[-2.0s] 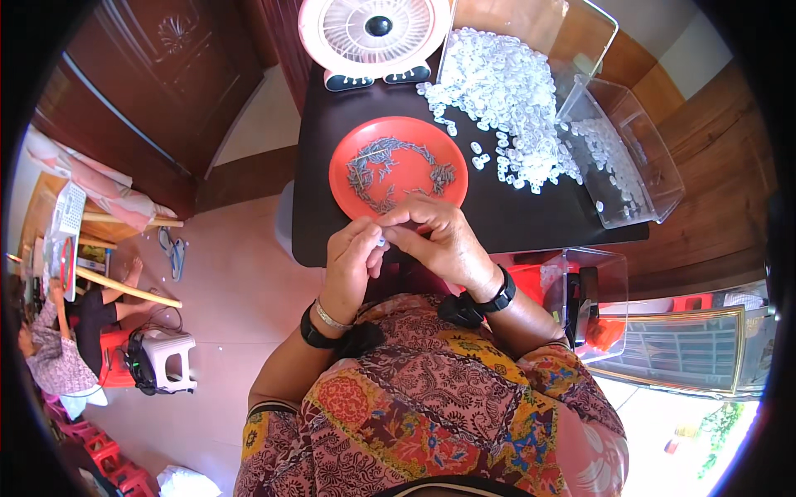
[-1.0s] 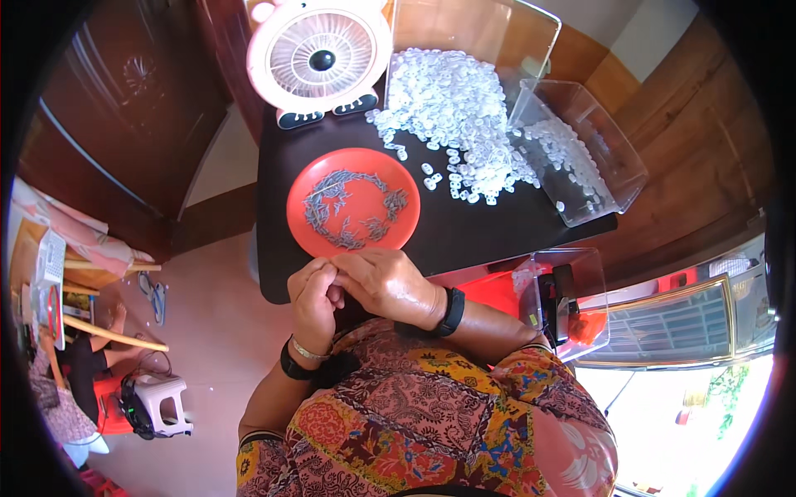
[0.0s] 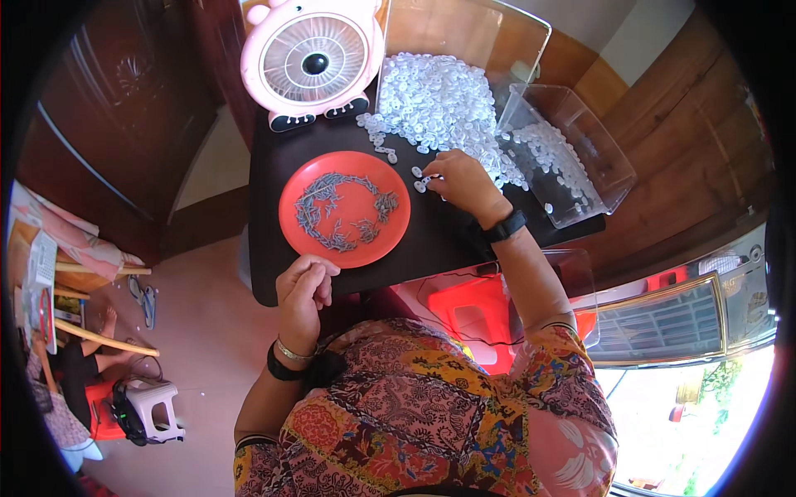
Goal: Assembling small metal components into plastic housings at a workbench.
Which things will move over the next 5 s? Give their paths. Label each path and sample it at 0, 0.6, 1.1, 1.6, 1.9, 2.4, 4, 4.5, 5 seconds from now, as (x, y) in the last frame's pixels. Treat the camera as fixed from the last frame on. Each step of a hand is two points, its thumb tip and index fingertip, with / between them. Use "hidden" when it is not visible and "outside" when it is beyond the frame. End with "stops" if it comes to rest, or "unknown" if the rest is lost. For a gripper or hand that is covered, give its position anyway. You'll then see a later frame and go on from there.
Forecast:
small white oval plastic housing: (427, 180) hidden hidden hidden (311, 265) (317, 269) (317, 267) (319, 266) (330, 268)
left hand: (318, 266)/(336, 272) (328, 265)/(344, 272) (346, 276)/(349, 285) (326, 270)/(336, 276) (316, 266)/(320, 274) (321, 266)/(325, 277) (325, 268)/(325, 277) (325, 267)/(327, 276) (331, 268)/(334, 278)
right hand: (432, 181)/(430, 175) (396, 223)/(399, 218) (354, 273)/(357, 266) (328, 266)/(334, 269) (348, 219)/(346, 214) (331, 250)/(336, 245) (345, 224)/(348, 221) (351, 205)/(341, 198) (350, 249)/(349, 248)

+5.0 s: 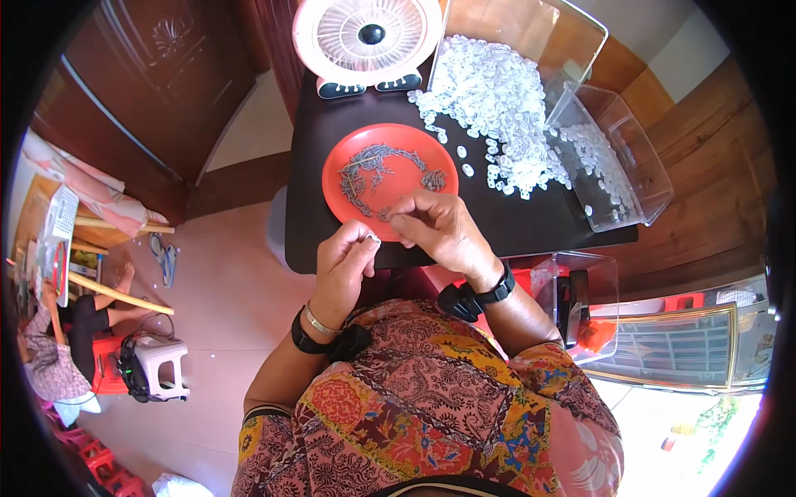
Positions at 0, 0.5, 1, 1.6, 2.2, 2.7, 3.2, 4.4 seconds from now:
small white oval plastic housing: (374, 240) (379, 243) (382, 248) (387, 264) (382, 257) (372, 249) stops
small white oval plastic housing: (461, 152) (461, 152) (461, 152) (461, 152) (462, 153) (435, 183) (392, 230) (382, 234)
left hand: (373, 240)/(374, 251) (375, 244)/(377, 254) (380, 249)/(375, 259) (386, 271)/(377, 271) (378, 256)/(378, 268) (367, 251)/(368, 263) (371, 247)/(372, 262) (365, 247)/(364, 261)
right hand: (395, 224)/(393, 223) (391, 231)/(386, 238) (391, 240)/(389, 244) (397, 265)/(400, 265) (464, 149)/(470, 150) (463, 151)/(467, 145) (400, 227)/(391, 218) (389, 237)/(385, 226)

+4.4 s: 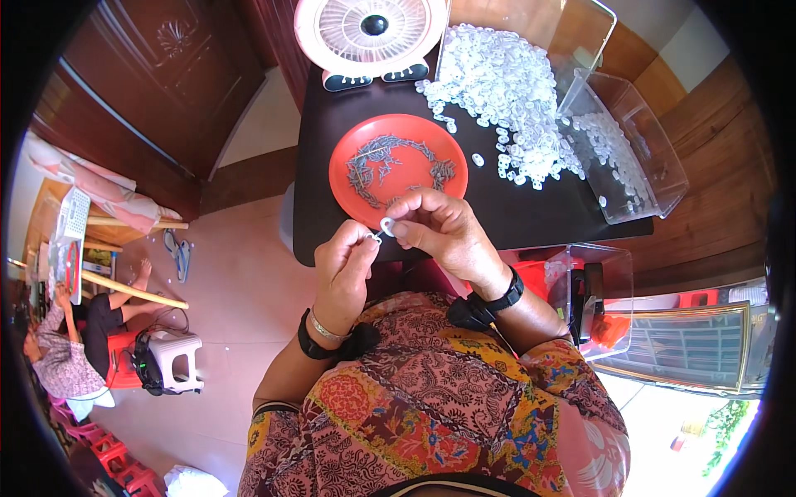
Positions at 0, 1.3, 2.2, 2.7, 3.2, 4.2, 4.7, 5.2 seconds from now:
small white oval plastic housing: hidden hidden hidden hidden hidden (500, 158) (440, 185) (362, 224)
left hand: (371, 240)/(371, 254) (373, 229)/(380, 246) (366, 235)/(385, 245) (362, 236)/(381, 253) (369, 239)/(387, 252) (367, 240)/(382, 253) (376, 236)/(393, 251) (360, 223)/(363, 239)
right hand: (395, 229)/(392, 218) (390, 249)/(382, 224) (383, 251)/(378, 232) (425, 223)/(418, 214) (539, 129)/(539, 118) (509, 155)/(506, 157) (398, 251)/(390, 244) (397, 193)/(396, 186)

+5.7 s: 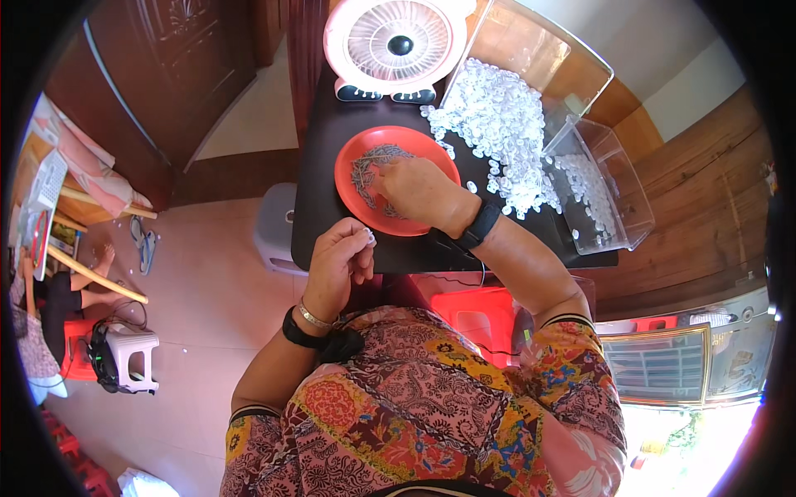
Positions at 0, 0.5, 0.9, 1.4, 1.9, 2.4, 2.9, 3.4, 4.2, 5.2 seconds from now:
small white oval plastic housing: (369, 237) (372, 238) (371, 237) (371, 236) (375, 235) (391, 246) (390, 245) (388, 247) hidden hidden
right hand: (384, 193)/(385, 188) (412, 199)/(410, 197) (383, 181)/(382, 180) (400, 172)/(396, 165) (413, 182)/(409, 176) (405, 232)/(397, 241) (403, 235)/(401, 244) (401, 237)/(400, 246) stops

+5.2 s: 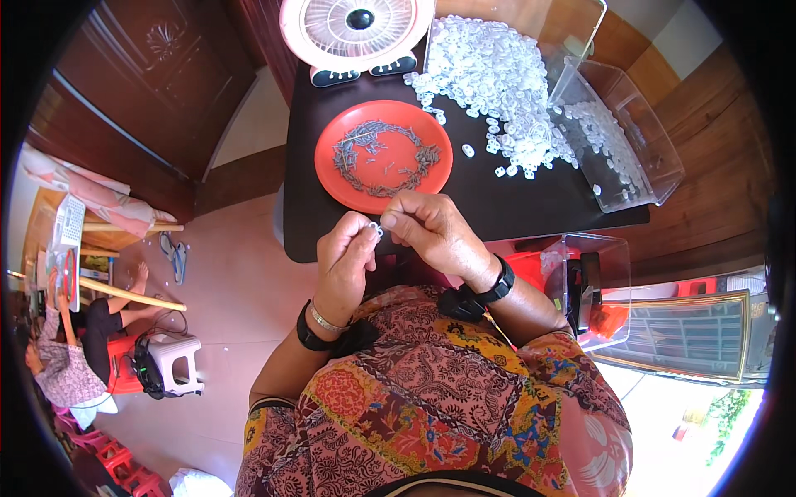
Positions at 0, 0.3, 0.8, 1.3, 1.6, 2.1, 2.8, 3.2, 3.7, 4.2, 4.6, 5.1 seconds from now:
small white oval plastic housing: hidden (376, 230) (375, 230) (376, 231) (377, 231) (375, 230) (371, 232) (381, 241) (386, 247) (381, 241) stops
right hand: (387, 217)/(391, 231) (388, 218)/(391, 229) (387, 222)/(390, 233) (387, 230)/(391, 232) (388, 231)/(394, 232) (450, 160)/(448, 154) (470, 145)/(472, 137) (393, 232)/(391, 226) (387, 235)/(395, 234) (426, 178)/(415, 177) (497, 127)/(500, 126) (473, 149)/(478, 144)

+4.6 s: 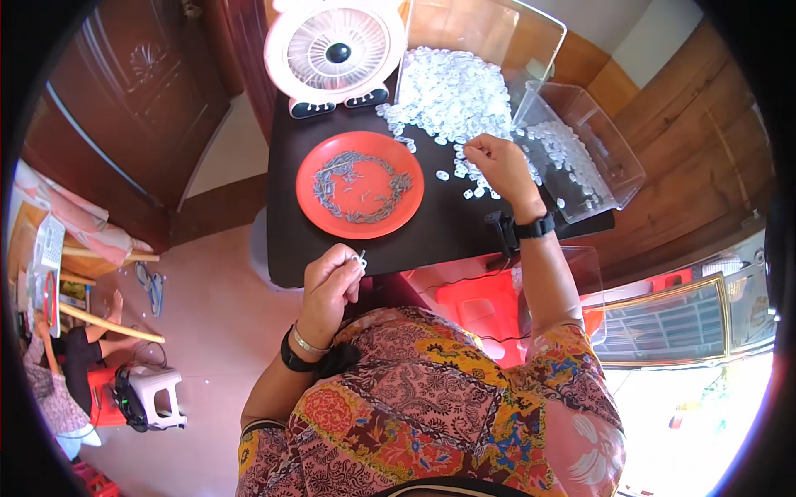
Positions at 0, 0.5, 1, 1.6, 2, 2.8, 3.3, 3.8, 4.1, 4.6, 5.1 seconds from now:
small white oval plastic housing: (442, 175) hidden hidden (369, 237) (368, 238) (367, 243) (366, 243) (363, 250) (358, 252) (363, 255) (366, 260)
left hand: (355, 260)/(355, 278) (352, 260)/(352, 277) (348, 254)/(357, 269) (346, 255)/(350, 271) (350, 257)/(352, 273) (352, 258)/(353, 275) (354, 258)/(354, 275) (354, 260)/(354, 278) (351, 260)/(355, 275) (347, 251)/(362, 266) (350, 253)/(366, 264)
right hand: (465, 152)/(468, 151) (443, 174)/(448, 169) (375, 254)/(366, 246) (371, 238)/(366, 235) (373, 233)/(364, 229) (372, 238)/(364, 233) (372, 244)/(363, 237) (370, 250)/(361, 244) (366, 259)/(357, 249) (364, 272)/(356, 248) (364, 273)/(359, 250)

